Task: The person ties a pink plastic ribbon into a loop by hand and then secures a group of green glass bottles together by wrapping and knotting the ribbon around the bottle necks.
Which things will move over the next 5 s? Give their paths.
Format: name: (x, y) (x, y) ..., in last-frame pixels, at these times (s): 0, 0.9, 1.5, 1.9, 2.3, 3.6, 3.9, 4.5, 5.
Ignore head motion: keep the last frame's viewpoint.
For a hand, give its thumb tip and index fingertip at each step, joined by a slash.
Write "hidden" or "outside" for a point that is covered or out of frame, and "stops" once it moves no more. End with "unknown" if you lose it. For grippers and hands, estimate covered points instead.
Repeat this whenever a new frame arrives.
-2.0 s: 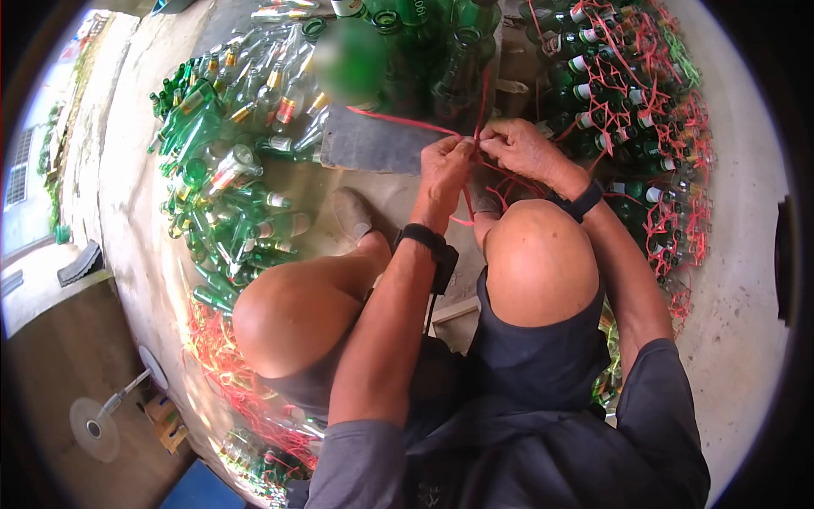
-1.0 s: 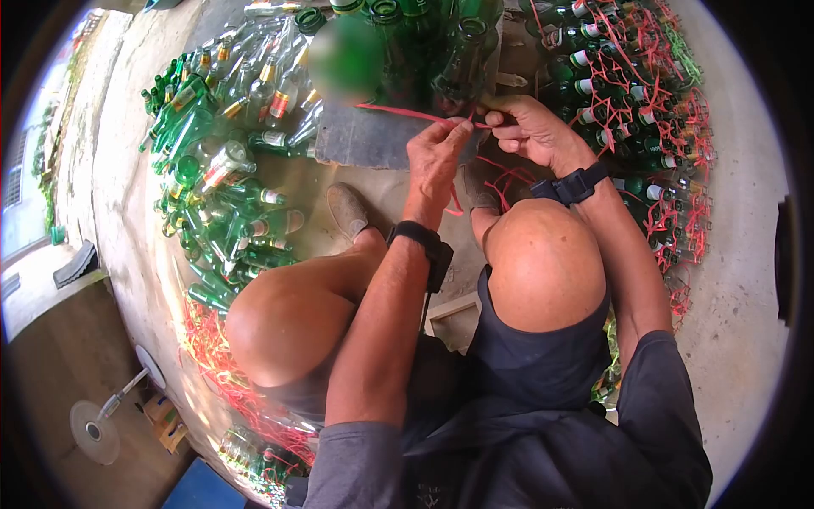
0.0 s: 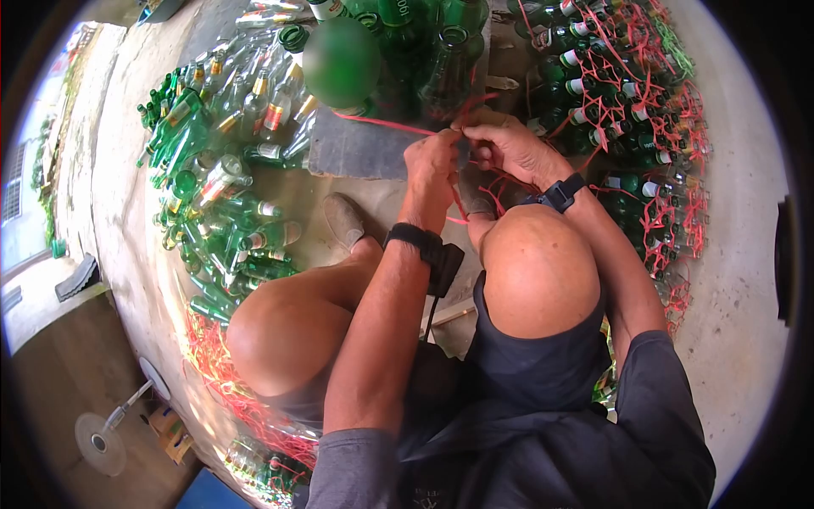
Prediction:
pink plastic ribbon: (453, 129) (442, 127) (448, 129) (442, 129) (443, 129) (437, 124) (433, 123) (447, 126) (446, 128)
left hand: (453, 128)/(450, 141) (443, 126)/(441, 134) (442, 128)/(441, 131) (440, 127)/(438, 131) (440, 128)/(439, 134) (436, 127)/(433, 125) (437, 128)/(436, 127) (439, 127)/(442, 133) (450, 132)/(453, 138)
right hand: (471, 125)/(463, 125) (474, 118)/(476, 119) (473, 127)/(477, 127) (465, 123)/(464, 110) (464, 125)/(465, 118) (461, 121)/(461, 119) (463, 122)/(458, 117) (463, 132)/(467, 138) (460, 153)/(463, 162)

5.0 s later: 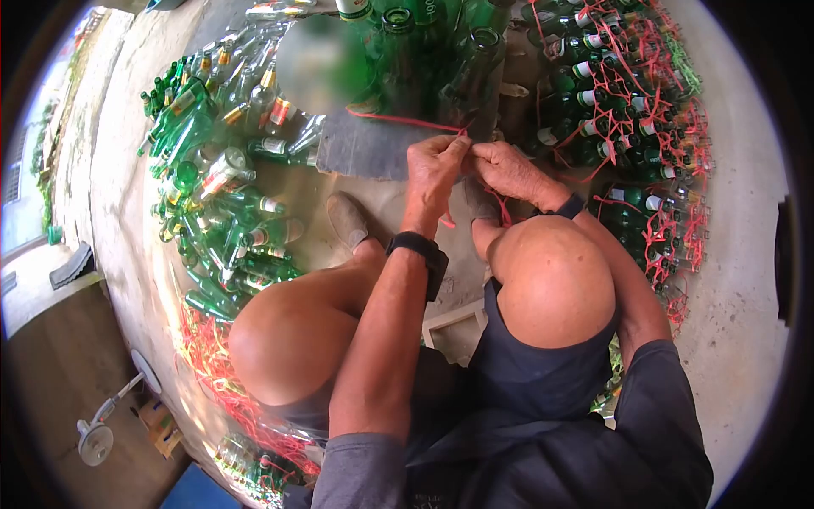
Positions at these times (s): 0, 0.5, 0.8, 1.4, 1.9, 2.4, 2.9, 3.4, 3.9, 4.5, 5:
left hand: (465, 137)/(467, 144) (461, 139)/(464, 148) (462, 148)/(464, 159) (454, 145)/(461, 159) (451, 141)/(457, 146) (452, 143)/(453, 139) (457, 147)/(458, 138) (462, 140)/(460, 133) (458, 139)/(459, 141) (458, 138)/(452, 140) (462, 136)/(459, 143)
right hand: (472, 159)/(474, 168) (472, 134)/(467, 143) (465, 135)/(462, 143) (464, 139)/(461, 144) (466, 138)/(462, 142) (466, 137)/(469, 146) (467, 136)/(466, 146) (469, 139)/(463, 147) (469, 139)/(460, 144) (470, 136)/(467, 143) (472, 134)/(467, 138)

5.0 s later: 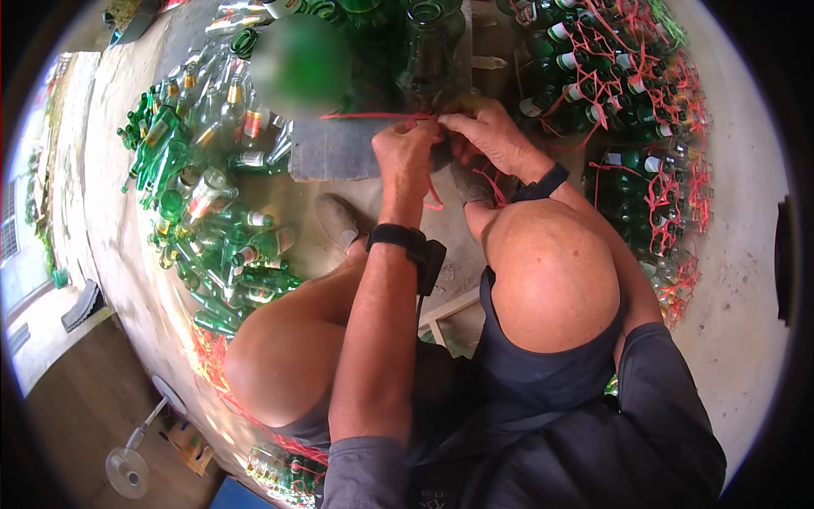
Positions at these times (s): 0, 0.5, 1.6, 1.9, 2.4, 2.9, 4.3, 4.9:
left hand: (434, 122)/(433, 129) (436, 126)/(430, 127) (434, 124)/(434, 129) (437, 129)/(432, 134) (426, 126)/(423, 132) (423, 127)/(424, 131) (411, 145)/(409, 136) (311, 63)/(276, 22)
right hand: (444, 118)/(440, 123) (444, 117)/(436, 126) (441, 119)/(436, 128) (440, 116)/(445, 130) (448, 105)/(444, 114) (452, 103)/(449, 111) (486, 126)/(485, 131) outside

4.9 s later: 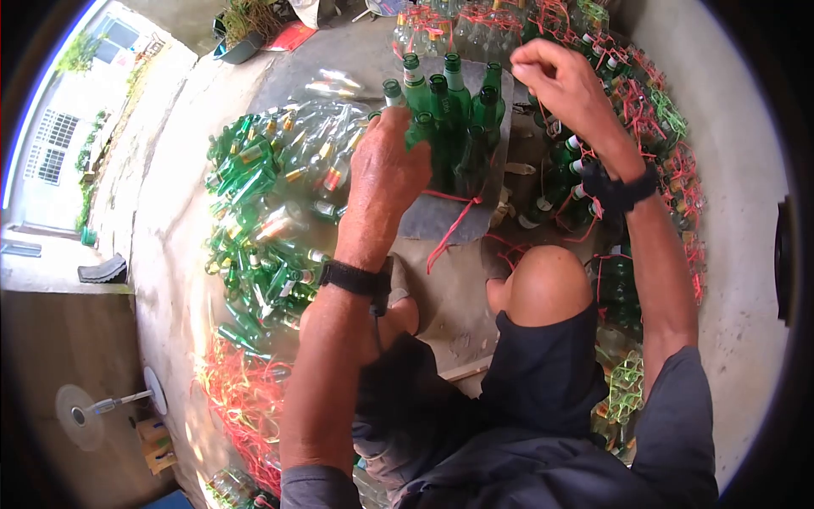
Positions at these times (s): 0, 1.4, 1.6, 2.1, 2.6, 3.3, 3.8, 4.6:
left hand: (417, 144)/(403, 115) (441, 138)/(424, 128) (437, 141)/(419, 132) (437, 147)/(418, 139) (439, 150)/(420, 140) (436, 156)/(419, 144) (435, 157)/(419, 143) (446, 150)/(411, 114)
right hand: (520, 67)/(520, 62) (453, 69)/(457, 55) (451, 66)/(456, 51) (452, 67)/(458, 49) (452, 68)/(453, 48) (429, 94)/(442, 82) (425, 108)/(436, 98) (423, 110)/(432, 91)

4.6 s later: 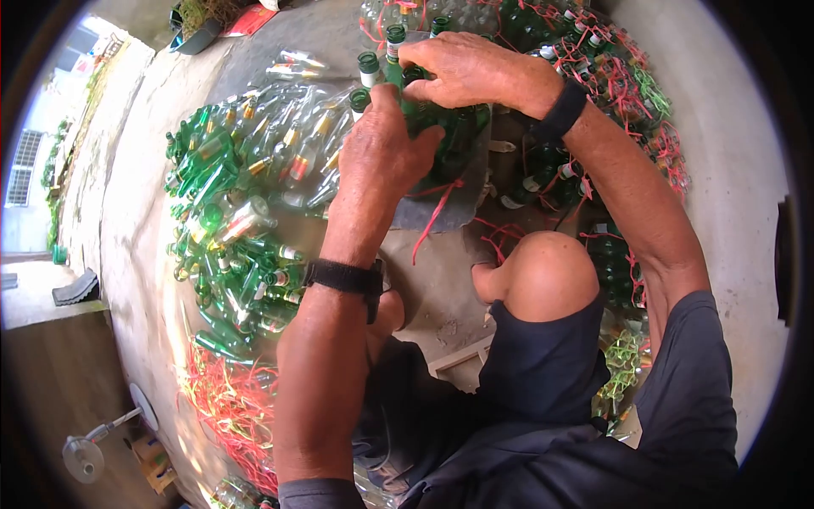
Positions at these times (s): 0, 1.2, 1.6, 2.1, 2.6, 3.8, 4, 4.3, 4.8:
green glass bottle with white label: (520, 192) (524, 193) (594, 144) outside (443, 35) (439, 77) (438, 80) (438, 74) (432, 80)
left hand: (436, 133)/(392, 93) (428, 120)/(406, 65) (426, 121)/(405, 68) stops
right hand: (408, 88)/(417, 65) (535, 181)/(547, 179) (631, 107)/(637, 115) outside outside (427, 62)/(437, 47) (425, 61)/(437, 45) (435, 64)/(438, 41) (466, 212)/(466, 214)

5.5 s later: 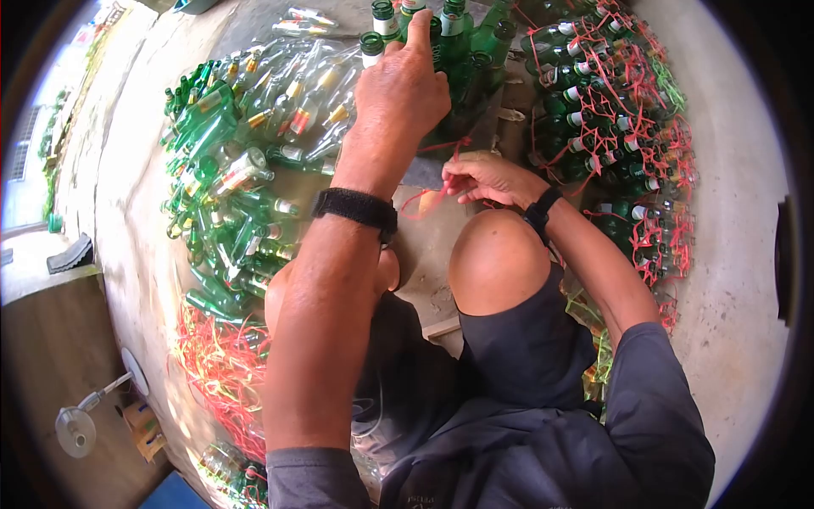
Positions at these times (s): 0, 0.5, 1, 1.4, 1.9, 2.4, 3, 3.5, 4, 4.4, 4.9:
pink plastic ribbon: (453, 165) (473, 144) (499, 118) (493, 88) (480, 72) (470, 56) (488, 55) (493, 73) (490, 90) stops
bundle of green glass bottles: (449, 70) (451, 69) (435, 63) (428, 63) stops
left hand: (437, 74)/(419, 16) (441, 77)/(416, 16) (473, 111)/(450, 65) (486, 98)/(448, 57) (484, 81)/(466, 62) (486, 83)/(470, 67) (484, 83)/(465, 61) (483, 81)/(464, 60) (485, 83)/(464, 60) (481, 88)/(459, 62) (482, 105)/(466, 62)
right hand: (447, 161)/(447, 176) (485, 147)/(489, 167) (510, 111)/(524, 131) (501, 73)/(525, 77) (486, 51)/(506, 51) (471, 40)/(495, 37) (490, 46)/(510, 50) (502, 71)/(510, 77) (506, 104)/(511, 107) (498, 113)/(504, 110) (506, 114)/(508, 107)

